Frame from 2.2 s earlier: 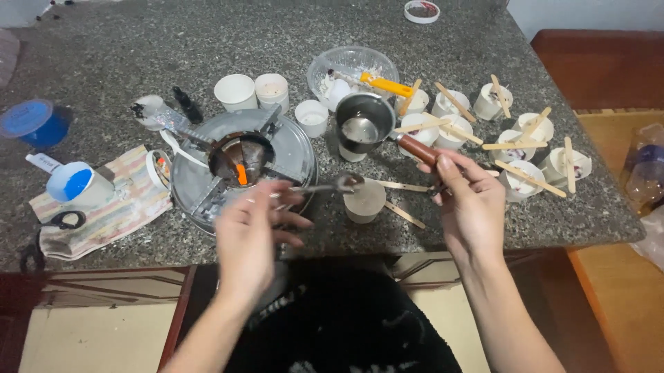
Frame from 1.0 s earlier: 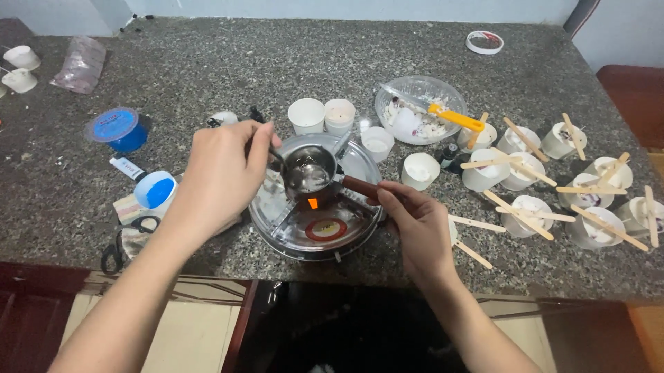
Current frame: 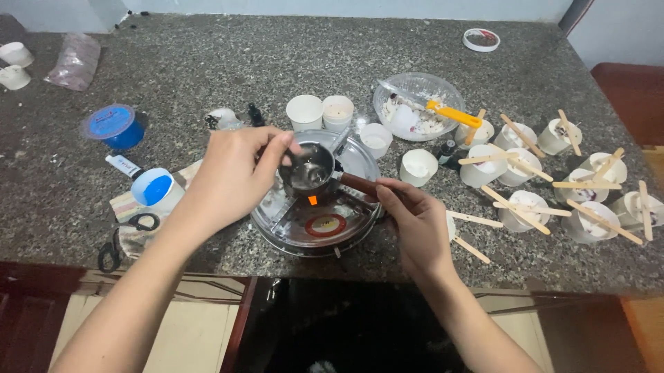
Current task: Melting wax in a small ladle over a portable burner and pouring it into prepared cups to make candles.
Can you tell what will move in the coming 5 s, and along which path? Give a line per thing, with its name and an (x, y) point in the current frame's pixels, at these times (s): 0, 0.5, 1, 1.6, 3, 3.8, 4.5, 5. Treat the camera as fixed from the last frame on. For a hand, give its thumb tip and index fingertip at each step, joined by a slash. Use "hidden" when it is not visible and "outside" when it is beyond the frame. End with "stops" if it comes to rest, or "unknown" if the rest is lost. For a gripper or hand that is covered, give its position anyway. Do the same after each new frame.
small steel ladle with wooden handle: (310, 171) (294, 184) (275, 198) stops
metal spoon: (299, 162) (262, 168) (247, 179) (229, 178) (238, 188) (252, 194) stops
left hand: (285, 138)/(296, 152) (253, 136)/(262, 155) (218, 150)/(239, 172) (202, 146)/(225, 168) (212, 156)/(233, 190) (235, 167)/(251, 199) (233, 167)/(249, 203) (232, 169)/(246, 210)
right hand: (378, 191)/(376, 181) (369, 201)/(366, 191) (356, 210)/(353, 199) (353, 218)/(351, 204) stops

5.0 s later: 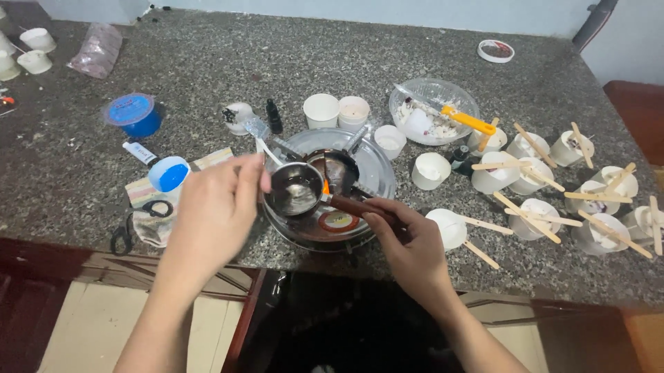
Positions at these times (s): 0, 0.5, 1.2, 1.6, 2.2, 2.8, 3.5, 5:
small steel ladle with wooden handle: (296, 191) (301, 191) (297, 190) (298, 188) (289, 182) (341, 132) (457, 143) (431, 156)
metal spoon: (279, 184) (282, 184) (280, 171) (269, 177) (276, 162) (315, 121) (449, 145) (435, 160)
left hand: (256, 157)/(266, 198) (270, 148)/(281, 187) (263, 143)/(272, 186) (249, 137)/(260, 181) (266, 135)/(270, 166) (307, 102)/(305, 110) (448, 139)/(449, 139) (439, 158)/(440, 158)
right hand: (370, 219)/(368, 204) (372, 220)/(371, 205) (369, 221)/(368, 200) (364, 220)/(366, 202) (350, 203)/(351, 201) (423, 156)/(414, 151) (534, 170)/(526, 156) (500, 174)/(509, 161)

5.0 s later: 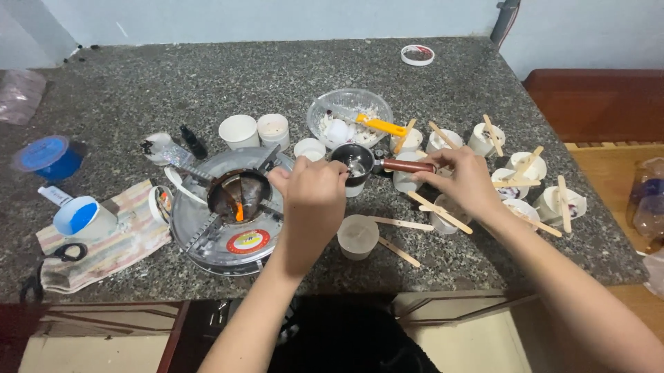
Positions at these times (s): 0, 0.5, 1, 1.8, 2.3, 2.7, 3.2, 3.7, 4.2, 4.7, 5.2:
knife with yellow-orange handle: (365, 119) (365, 119) (365, 122) (381, 104) (403, 110) (407, 85) (395, 107) (406, 116) (387, 129) (372, 133) (375, 131)
white wax chunk: (337, 132) (337, 132) (337, 132) (343, 125) (351, 103) (358, 83) (341, 97) (344, 127) stops
left hand: (340, 168)/(340, 168) (337, 180)/(338, 178) (330, 205)/(334, 180) (335, 110)/(336, 106) (335, 138)/(334, 126) (353, 97)/(343, 66) (336, 111)/(330, 79) (342, 108)/(342, 104) (336, 120)/(347, 105) (339, 104)/(345, 110) (344, 110)/(347, 106)
right hand: (414, 175)/(423, 162) (416, 182)/(429, 163) (389, 132)/(394, 120) (387, 112)/(384, 101) (400, 123)/(402, 117) (405, 83)/(401, 96) (380, 75)/(380, 96) (405, 123)/(398, 102) (398, 124)/(400, 103) (378, 129)/(382, 124) (383, 124)/(386, 109)

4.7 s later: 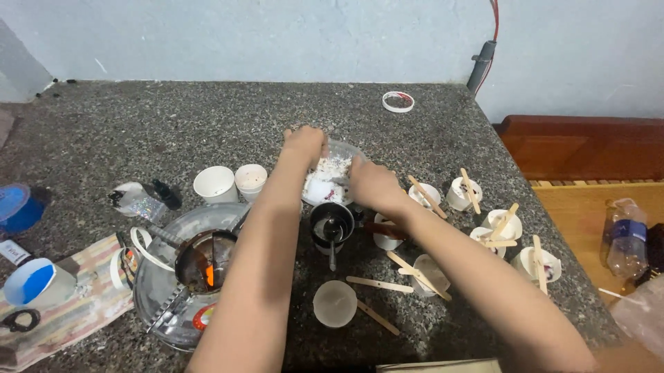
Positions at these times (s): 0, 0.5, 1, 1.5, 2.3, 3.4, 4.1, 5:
knife with yellow-orange handle: (351, 183) (354, 182) (356, 184) (372, 178) (372, 165) (372, 170) (372, 177) (360, 144)
left hand: (318, 153)/(325, 159) (323, 161)/(326, 157) (320, 181)/(326, 174) (337, 187)/(330, 171) (338, 210)/(328, 198) (311, 166)/(320, 167) (328, 194)/(320, 180) (317, 168)/(320, 167)
right hand: (355, 184)/(360, 177) (361, 180)/(364, 163) (363, 182)/(368, 165) (377, 180)/(387, 166) (374, 166)/(387, 149) (371, 179)/(381, 159) (376, 190)/(377, 172) (362, 150)/(371, 140)

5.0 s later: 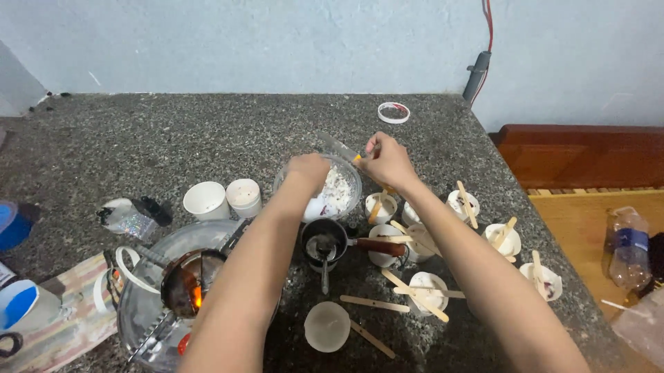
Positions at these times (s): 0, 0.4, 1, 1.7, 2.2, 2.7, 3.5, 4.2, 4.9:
small steel ladle with wooden handle: (325, 241) (325, 241) (325, 241) (327, 237) (310, 235) (208, 270) (204, 278) stops
metal spoon: (325, 269) (325, 269) (325, 269) (325, 269) (325, 269) (212, 287) (171, 276) (166, 284) (154, 300)
knife with yellow-orange handle: (357, 159) (339, 177) (351, 186) (337, 187) stops
left hand: (313, 182)/(317, 181) (312, 183)/(315, 178) (324, 220)/(329, 196) (303, 210)/(288, 195) (216, 253)/(220, 235) (189, 346)/(197, 331) (113, 277)/(144, 287) (119, 276)/(142, 296) (39, 306)/(66, 296)
right hand: (359, 165)/(367, 155) (340, 180)/(347, 171) (353, 204)/(353, 196) (359, 250)/(364, 237) (347, 244)/(351, 235) (240, 278)/(246, 268) (252, 270)/(251, 266) (260, 256)/(258, 254) (260, 258)/(257, 257)

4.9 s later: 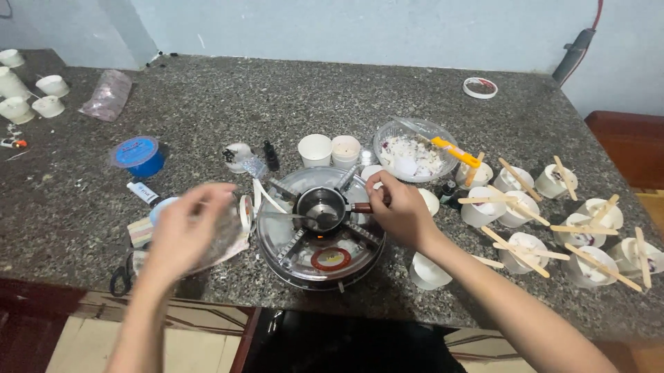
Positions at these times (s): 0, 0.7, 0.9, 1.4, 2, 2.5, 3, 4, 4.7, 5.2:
small steel ladle with wooden handle: (323, 209) (323, 211) (323, 210) (323, 210) (324, 209) (323, 210) (322, 211) (323, 210) (332, 194) (329, 194)
metal spoon: (289, 216) (289, 216) (289, 216) (289, 216) (289, 216) (289, 216) (305, 208) (309, 205) (309, 211) (301, 206)
left hand: (227, 199)/(236, 198) (217, 197)/(219, 185) (218, 203)/(214, 194) (230, 190)/(228, 187) (229, 191)/(229, 190) (220, 158)/(208, 162) (291, 209)/(291, 180) (304, 189)/(307, 200) (295, 188)/(307, 193) (263, 186)/(284, 194)
right hand: (374, 196)/(370, 194) (373, 196)/(368, 196) (372, 196)/(369, 196) (371, 197)/(368, 196) (373, 196)/(368, 197) (371, 197)/(365, 195) (367, 197)/(366, 201) (370, 219)/(362, 214) (377, 199)/(371, 199) (377, 198)/(369, 194)

